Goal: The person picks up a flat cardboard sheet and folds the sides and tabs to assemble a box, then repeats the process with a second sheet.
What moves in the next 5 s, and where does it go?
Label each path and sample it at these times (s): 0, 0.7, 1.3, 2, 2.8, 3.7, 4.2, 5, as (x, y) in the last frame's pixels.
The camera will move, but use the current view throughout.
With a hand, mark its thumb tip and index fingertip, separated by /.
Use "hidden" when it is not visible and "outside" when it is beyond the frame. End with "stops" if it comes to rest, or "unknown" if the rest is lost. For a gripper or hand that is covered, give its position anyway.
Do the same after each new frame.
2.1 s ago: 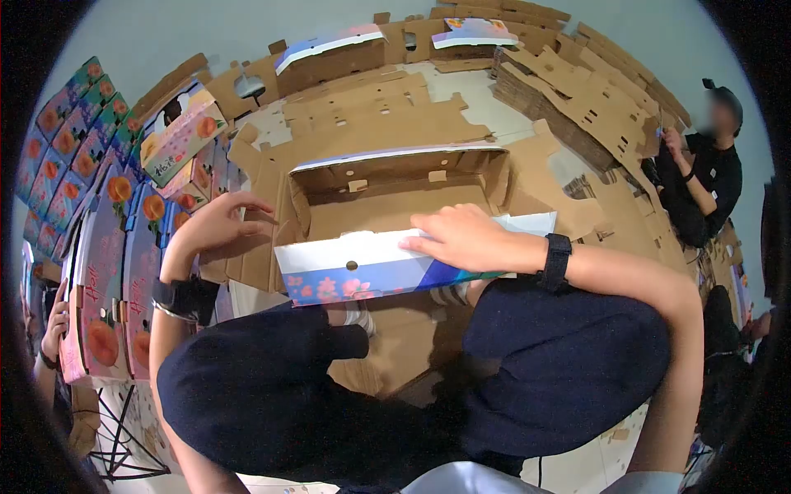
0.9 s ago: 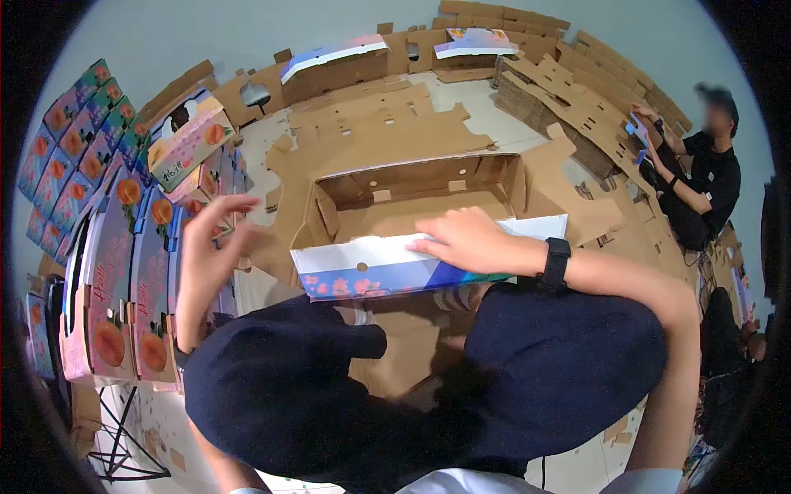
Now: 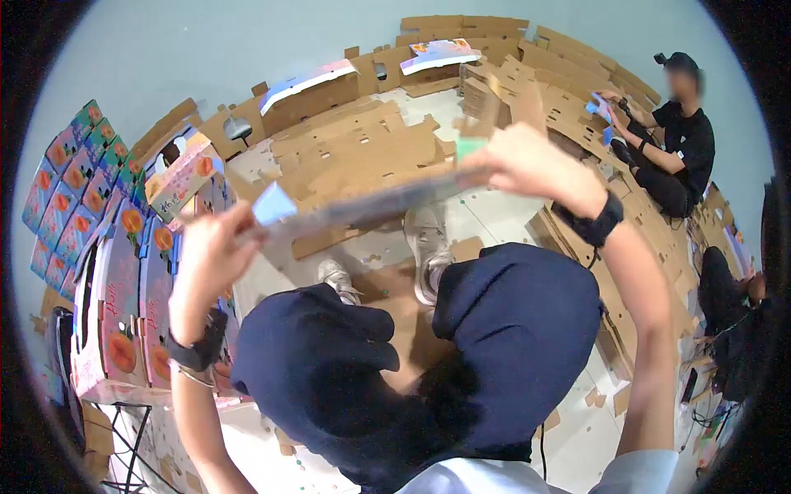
open peach-print cardboard box blank: (371, 198) (391, 217) (341, 42) (354, 177) stops
left hand: (259, 239)/(249, 228) (289, 292)/(284, 281) (188, 68)/(200, 33) (317, 260)/(312, 233) (309, 253)/(293, 238) (306, 254)/(293, 246) (306, 253)/(306, 257) (297, 285)/(294, 277)
right hand: (475, 181)/(466, 174) (499, 207)/(492, 201) outside (442, 228)/(437, 220) (434, 189)/(437, 188) (428, 209)/(429, 215) (409, 242)/(411, 243) (412, 239)/(410, 242)

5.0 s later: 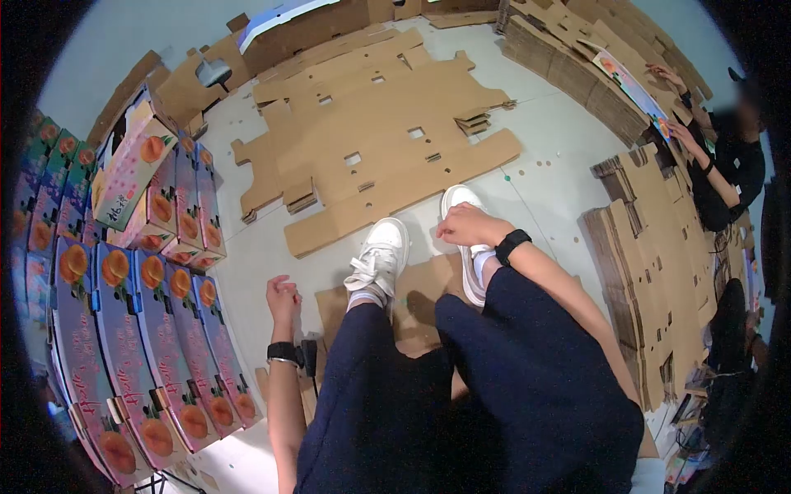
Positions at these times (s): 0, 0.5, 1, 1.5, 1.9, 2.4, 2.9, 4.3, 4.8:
assembled peach-print gift box: (80, 352) (80, 352) (80, 352) (80, 364) (64, 375) (236, 112) (369, 268) (334, 246) (404, 270)
left hand: (291, 289)/(286, 277) (313, 317)/(308, 291) unknown
right hand: (446, 238)/(442, 237) (285, 415)/(293, 400) (293, 409)/(308, 402) (255, 453)/(274, 443) outside (307, 472)/(272, 461) (433, 428)/(416, 414) (473, 325)/(438, 302) (387, 438)/(343, 400)

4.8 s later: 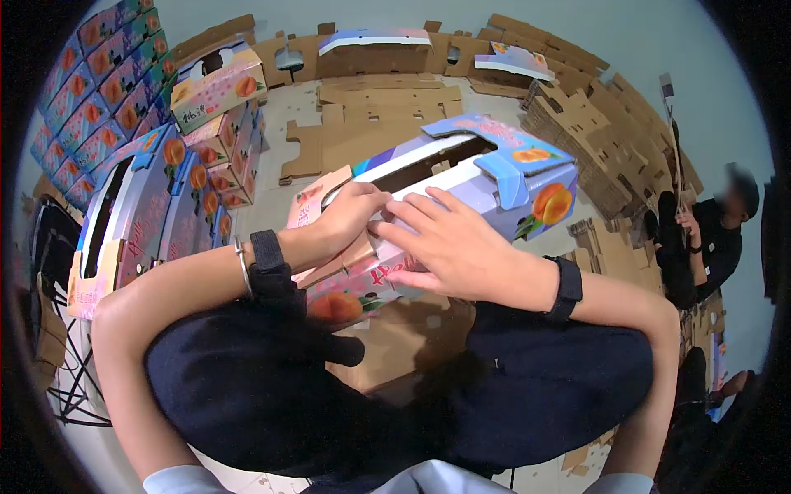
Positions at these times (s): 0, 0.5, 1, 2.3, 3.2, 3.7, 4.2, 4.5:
assembled peach-print gift box: (426, 198) (413, 223) (395, 237) (395, 231) (396, 230) stops
left hand: (384, 195)/(387, 208) (404, 225)/(390, 238) (384, 211)/(370, 230) (366, 204)/(353, 228) (363, 207)/(351, 230) (371, 206)/(362, 232) (366, 208)/(360, 228) (374, 221)/(365, 237)
right hand: (396, 278)/(386, 225) (433, 298)/(419, 221) (421, 283)/(411, 245) (375, 259)/(378, 252) (379, 250)/(386, 248) (385, 259)/(390, 255) (379, 250)/(385, 251) (356, 241)/(364, 256)

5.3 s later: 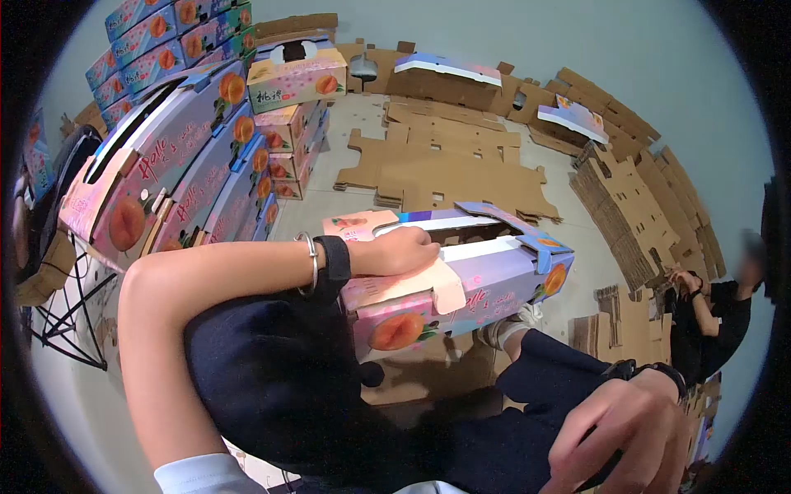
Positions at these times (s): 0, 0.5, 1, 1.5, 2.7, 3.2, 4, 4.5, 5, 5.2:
assembled peach-print gift box: (447, 266) (451, 267) (451, 250) (436, 187) (452, 233) (461, 270) (427, 267) (418, 281) (415, 290) (421, 294)
left hand: (437, 248)/(422, 256) (438, 249)/(423, 256) (442, 238)/(424, 249) (468, 207)/(446, 209) (460, 212)/(458, 226) (447, 296)/(436, 280) (460, 262)/(430, 266) (442, 306)/(454, 292) (424, 323)/(457, 307) (427, 320)/(459, 305)

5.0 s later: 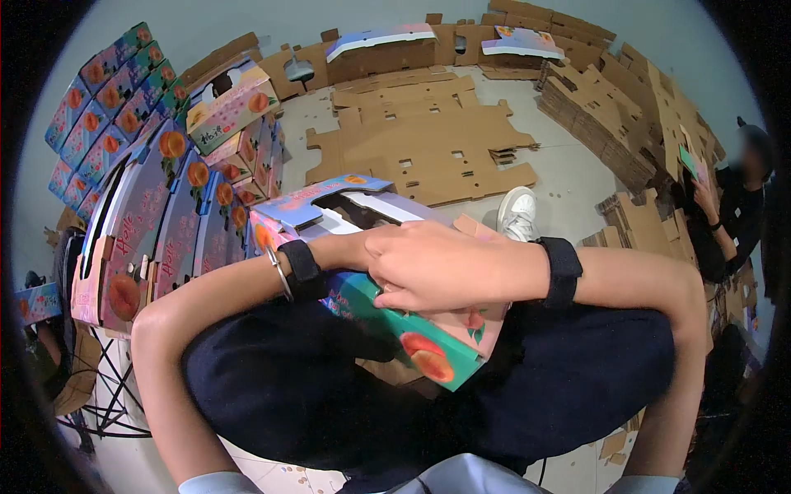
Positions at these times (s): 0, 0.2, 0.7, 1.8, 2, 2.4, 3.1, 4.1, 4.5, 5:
assembled peach-print gift box: (377, 266) (381, 267) (382, 265) (377, 269) (376, 269) (372, 260) (372, 252) (375, 214) (379, 214) (407, 204)
left hand: (403, 293)/(432, 268) (403, 290)/(432, 266) (414, 285)/(439, 263) (412, 268)/(430, 258) (413, 268)/(431, 260) (411, 277)/(433, 261) (419, 275)/(438, 257) (399, 188)/(386, 211) (406, 189)/(399, 206) (375, 199)/(355, 220)
right hand: (383, 300)/(397, 277) (380, 296)/(395, 283) (395, 293)/(409, 280) (391, 274)/(400, 264) (389, 272)/(398, 263) (398, 299)/(407, 278) (396, 305)/(404, 272) (425, 283)/(403, 233) (427, 285)/(416, 221) (465, 267)/(436, 211)

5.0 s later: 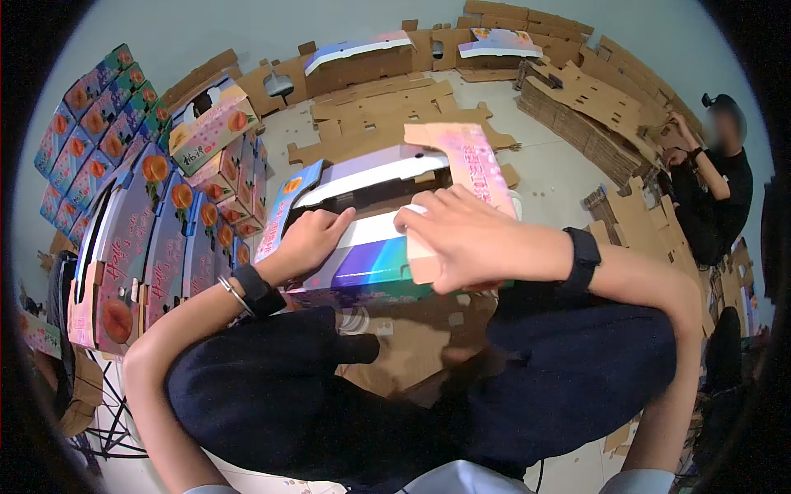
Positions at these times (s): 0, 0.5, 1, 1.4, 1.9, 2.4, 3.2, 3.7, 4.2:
assembled peach-print gift box: (381, 216) (392, 195) (427, 207) (415, 225) (395, 229) (401, 227) (402, 237) (401, 215) (407, 178)
left hand: (350, 213)/(333, 235) (361, 173)/(350, 207) (381, 178)/(387, 213) (389, 204)/(393, 233) (372, 209)/(360, 239) (376, 207)/(363, 242) (397, 231)/(385, 243) (410, 240)/(384, 241) (414, 234)/(388, 228)
right hand: (441, 276)/(408, 222) (420, 253)/(393, 219) (403, 283)/(380, 252) (436, 290)/(401, 225) (397, 276)/(390, 252) (384, 267)/(391, 258) (455, 286)/(418, 214) (446, 250)/(416, 199) (422, 157)/(411, 87)

